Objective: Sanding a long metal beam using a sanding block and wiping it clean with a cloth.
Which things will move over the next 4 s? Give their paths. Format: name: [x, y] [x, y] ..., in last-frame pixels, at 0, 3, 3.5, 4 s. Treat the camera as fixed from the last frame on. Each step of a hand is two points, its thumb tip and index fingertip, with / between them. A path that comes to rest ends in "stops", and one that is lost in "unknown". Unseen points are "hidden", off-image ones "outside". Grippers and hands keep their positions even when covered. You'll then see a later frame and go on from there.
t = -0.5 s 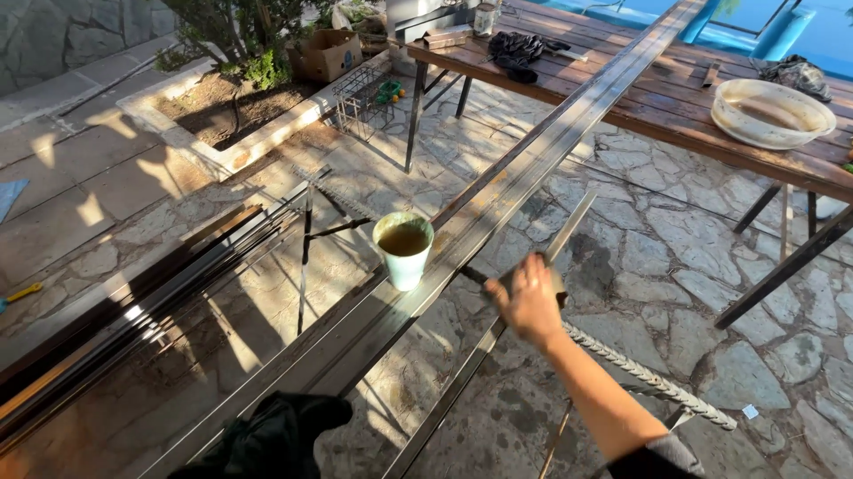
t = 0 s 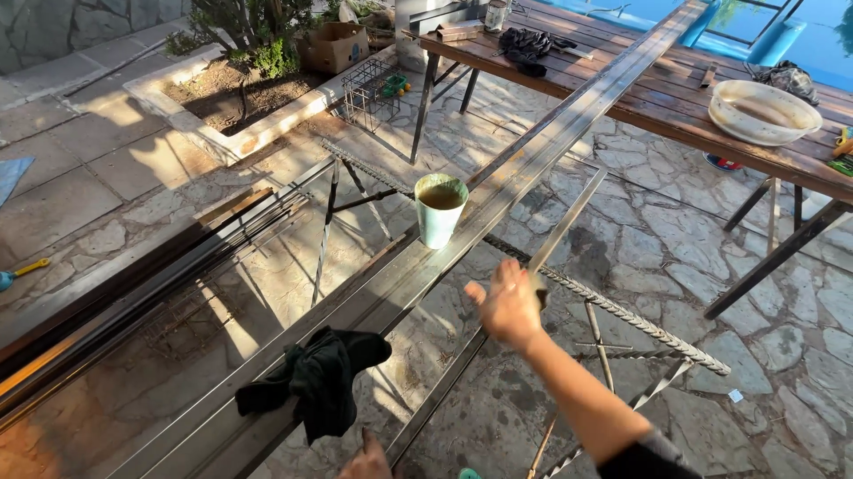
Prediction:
dark sandpaper sheet: [528, 293] [435, 400] [433, 381] [465, 350]
right hand: [486, 290]/[498, 262] [431, 463]/[434, 372] [425, 427]/[417, 359] [410, 334]/[437, 361]

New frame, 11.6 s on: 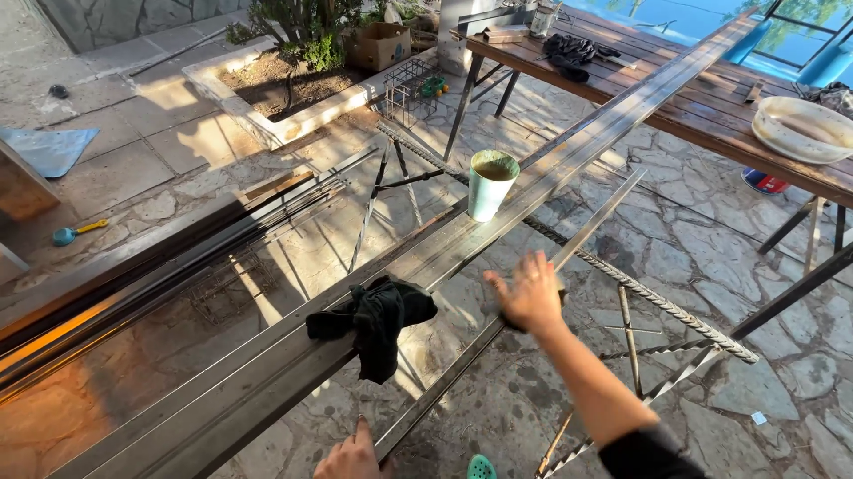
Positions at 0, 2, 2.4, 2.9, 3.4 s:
dark sandpaper sheet: [528, 306] [559, 285] [483, 327] [532, 307] [523, 309]
left hand: [398, 465]/[361, 417] [357, 435]/[360, 427] [389, 459]/[358, 423] [397, 464]/[362, 418] [397, 459]/[363, 411]
right hand: [484, 280]/[519, 269] [515, 254]/[541, 240] [457, 323]/[489, 281] [479, 283]/[510, 266] [466, 287]/[500, 269]

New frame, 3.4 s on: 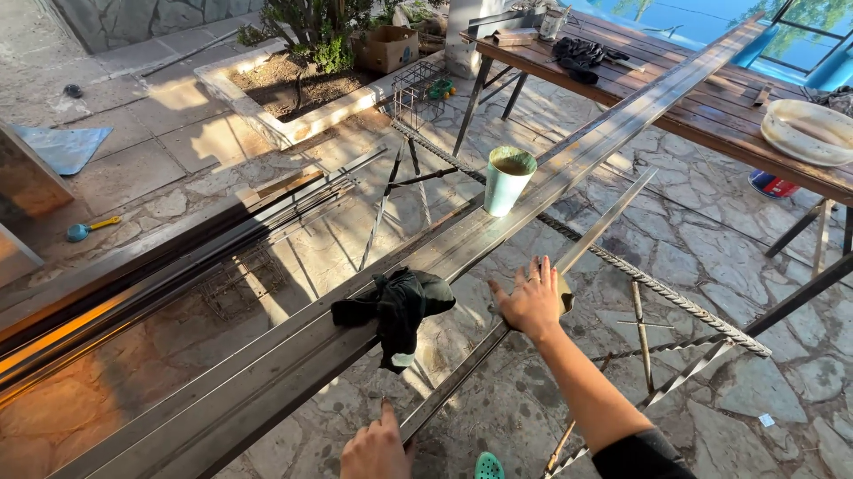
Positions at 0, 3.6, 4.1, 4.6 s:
dark sandpaper sheet: [544, 301] [515, 334] [477, 360] [468, 368]
right hand: [488, 279]/[520, 262] [455, 362]/[472, 299] [428, 384]/[431, 329] [406, 390]/[416, 343]

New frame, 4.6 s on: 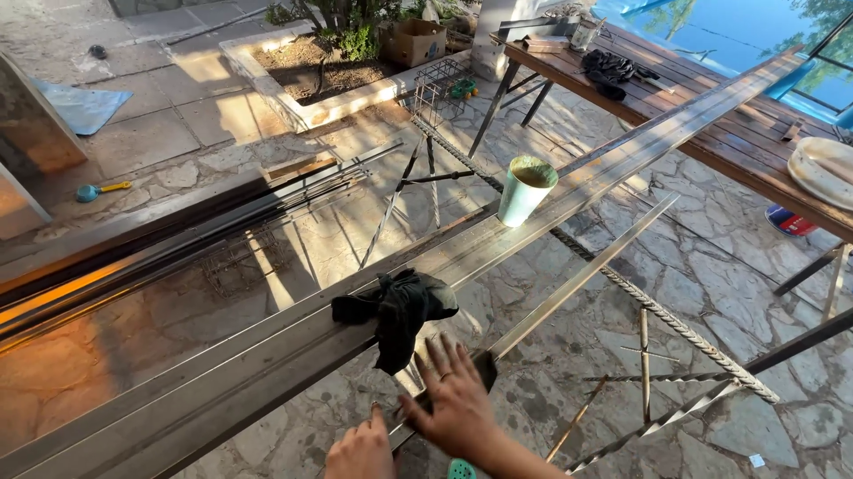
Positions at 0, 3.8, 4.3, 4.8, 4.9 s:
dark sandpaper sheet: [464, 382] [568, 207] [574, 160] [565, 152] [566, 155]
right hand: [397, 397]/[413, 349] [594, 205]/[574, 168] [603, 155]/[569, 146] [567, 136]/[568, 148] [574, 135]/[576, 142]

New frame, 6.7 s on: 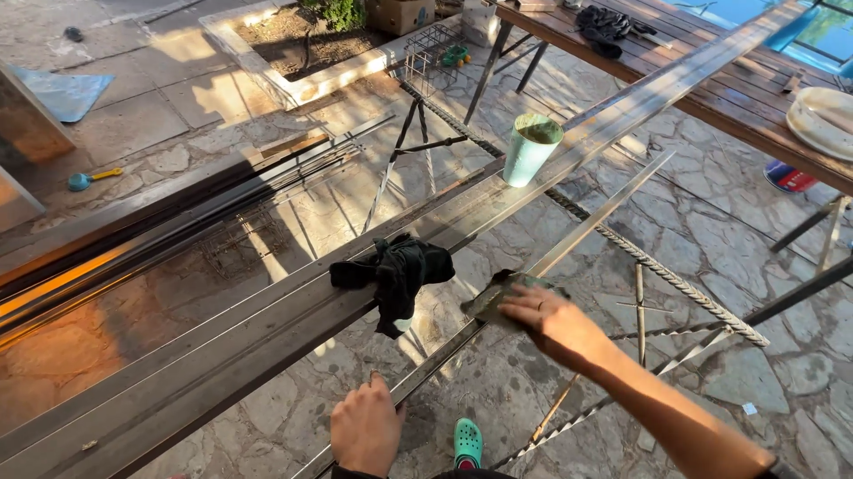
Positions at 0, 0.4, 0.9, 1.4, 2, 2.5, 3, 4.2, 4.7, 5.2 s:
dark sandpaper sheet: [507, 299] [491, 310] [512, 280] [529, 271] [478, 315] [487, 331] [529, 291] [438, 357] [467, 328] [422, 360]
left hand: [406, 411]/[378, 397] [405, 411]/[379, 394] [389, 414]/[368, 397] [393, 413]/[365, 386] [392, 411]/[366, 394] [391, 416]/[370, 405] [387, 420]/[366, 394] [240, 460]/[204, 453] [238, 458]/[202, 454] [228, 460]/[195, 461]
right hand: [512, 322]/[498, 308] [482, 278]/[483, 255] [498, 241]/[516, 250] [512, 237]/[531, 222] [444, 290]/[466, 255] [462, 306]/[471, 268] [517, 300]/[519, 270] [421, 405]/[433, 344] [442, 366]/[454, 298] [400, 398]/[405, 335]

